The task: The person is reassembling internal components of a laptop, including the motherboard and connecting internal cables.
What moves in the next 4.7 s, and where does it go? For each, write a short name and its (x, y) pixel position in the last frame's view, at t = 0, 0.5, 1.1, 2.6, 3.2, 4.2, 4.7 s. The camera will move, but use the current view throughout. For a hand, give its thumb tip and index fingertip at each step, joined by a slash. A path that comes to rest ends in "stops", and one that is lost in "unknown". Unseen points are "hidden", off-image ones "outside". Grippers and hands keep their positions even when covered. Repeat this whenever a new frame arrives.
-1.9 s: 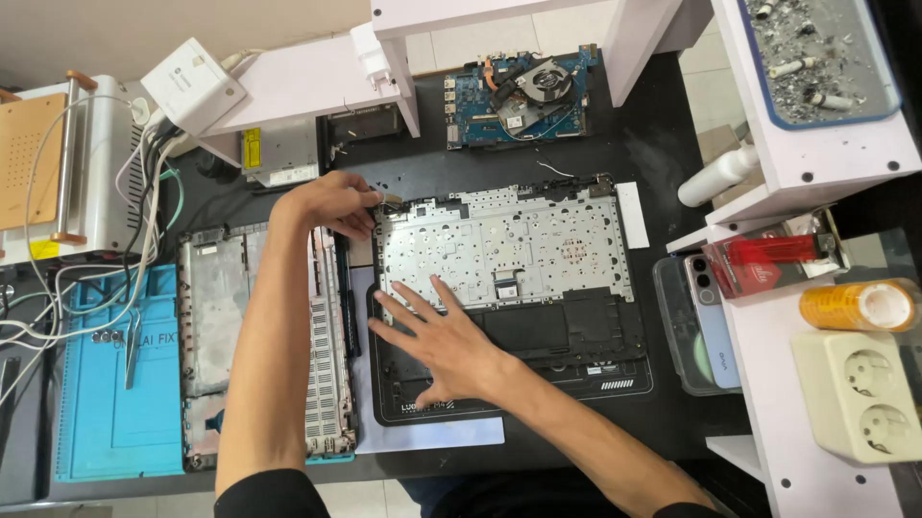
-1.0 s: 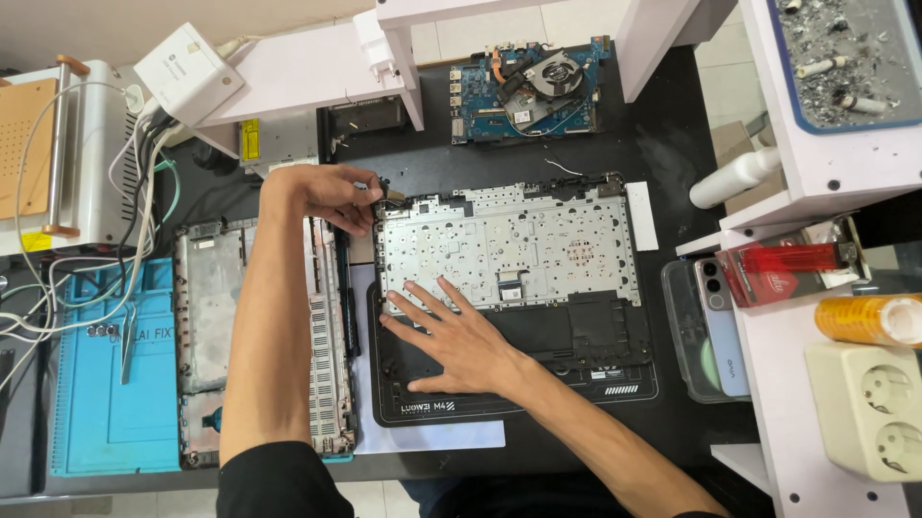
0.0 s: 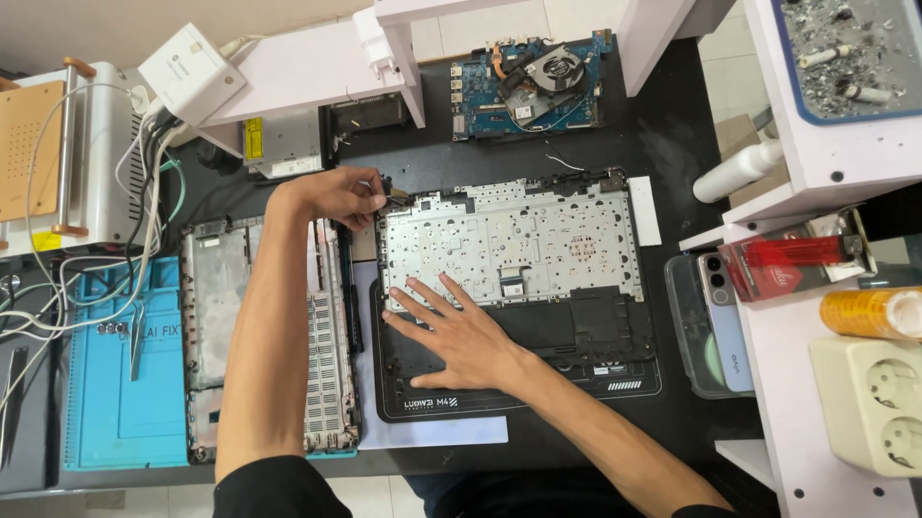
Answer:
right hand: (413, 389)/(387, 314) (411, 389)/(388, 314) (436, 383)/(410, 337) (450, 387)/(435, 370) (442, 385)/(437, 375) stops

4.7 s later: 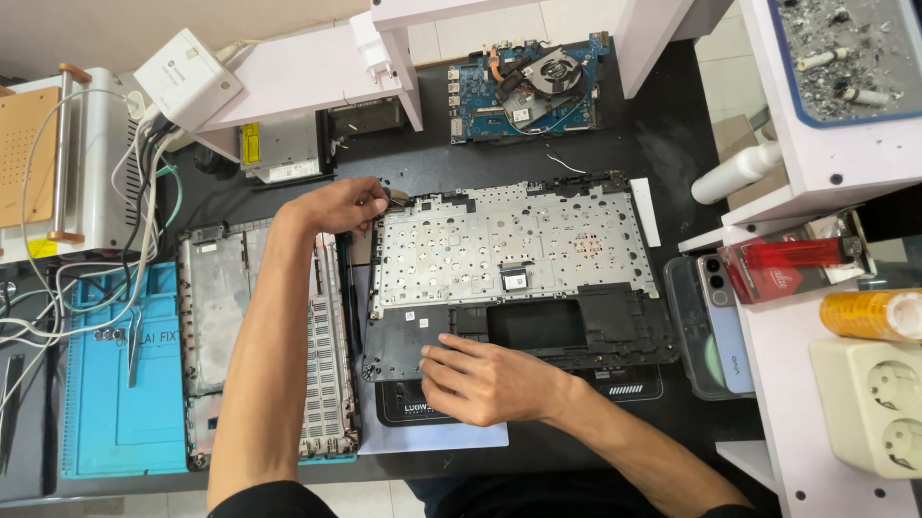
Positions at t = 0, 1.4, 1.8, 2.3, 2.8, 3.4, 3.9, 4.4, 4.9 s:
right hand: (441, 389)/(438, 380) (442, 392)/(438, 384) (446, 388)/(442, 380) (454, 387)/(447, 378) (479, 388)/(463, 378) (475, 381)/(459, 360) (476, 386)/(460, 365) (475, 390)/(460, 372) (479, 387)/(465, 371)

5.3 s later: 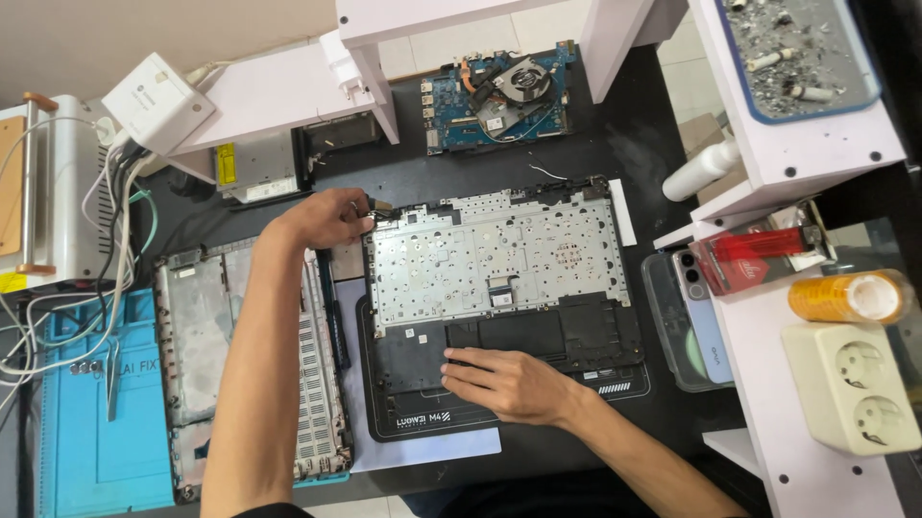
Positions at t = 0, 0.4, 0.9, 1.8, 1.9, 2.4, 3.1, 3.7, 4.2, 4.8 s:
left hand: (371, 224)/(360, 221) (374, 221)/(365, 218) (376, 221)/(367, 220) (374, 221)/(364, 216) (374, 220)/(361, 216) (383, 280)/(367, 255) (368, 278)/(365, 260) (422, 253)/(418, 236) (538, 186)/(548, 152) (544, 172)/(541, 171)
right hand: (476, 389)/(451, 378) (549, 238)/(557, 212) (598, 190)/(615, 176) (595, 191)/(611, 178) (593, 189)/(611, 178) (585, 202)/(612, 178) (604, 199)/(611, 177) (589, 200)/(599, 164) (564, 201)/(570, 170) (565, 202)/(572, 172)

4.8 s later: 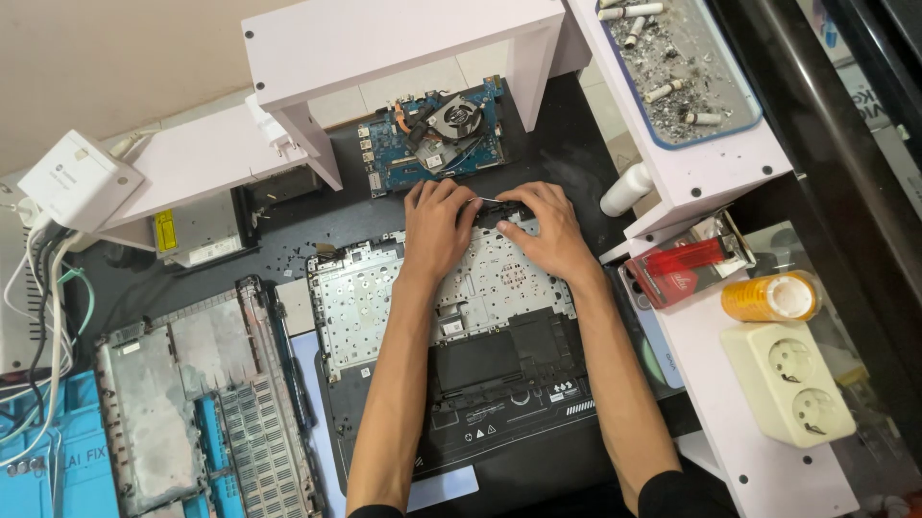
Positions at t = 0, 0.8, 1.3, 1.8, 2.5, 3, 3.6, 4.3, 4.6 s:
left hand: (475, 203)/(473, 201) (484, 211)/(487, 206) (483, 209)/(486, 205) (476, 202)/(474, 199) (472, 206)/(470, 204) (467, 210)/(470, 208) (453, 228)/(476, 205) (449, 224)/(470, 209) (460, 216)/(470, 211)
right hand: (501, 229)/(503, 199) (502, 227)/(509, 201) (503, 223)/(507, 205) (504, 221)/(501, 206) (505, 221)/(497, 207) (506, 221)/(494, 209) (506, 222)/(489, 206) stops

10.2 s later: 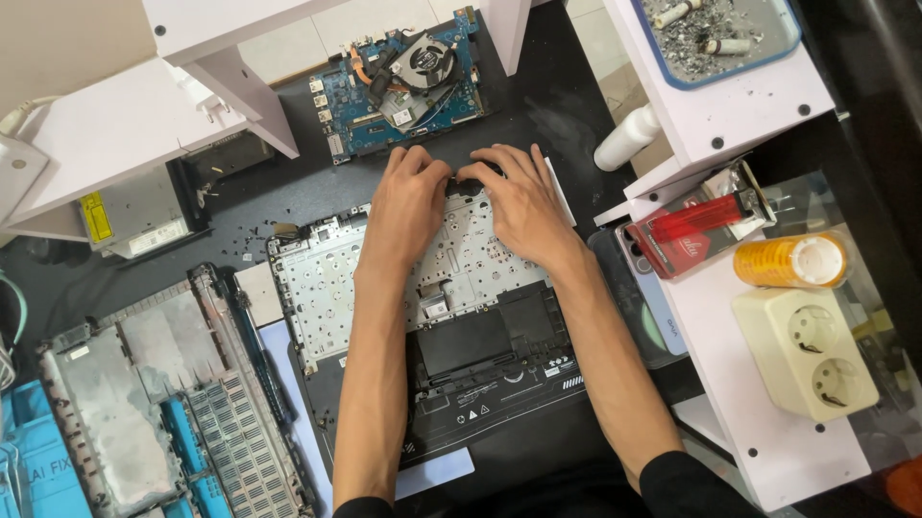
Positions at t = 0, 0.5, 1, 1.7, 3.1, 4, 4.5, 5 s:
thin white and black antenna cable: (457, 178) (457, 176) (460, 177) (445, 184) (469, 178) stops
left hand: (440, 183)/(446, 177) (431, 190)/(447, 177) (443, 187)/(451, 176) (417, 197)/(428, 188) (451, 182)/(454, 178) stops
right hand: (496, 196)/(466, 173) (502, 200)/(464, 170) (503, 198)/(470, 169) (507, 206)/(460, 175) (501, 187)/(489, 176) (501, 185)/(496, 164) (501, 183)/(496, 170) (501, 183)/(495, 171)

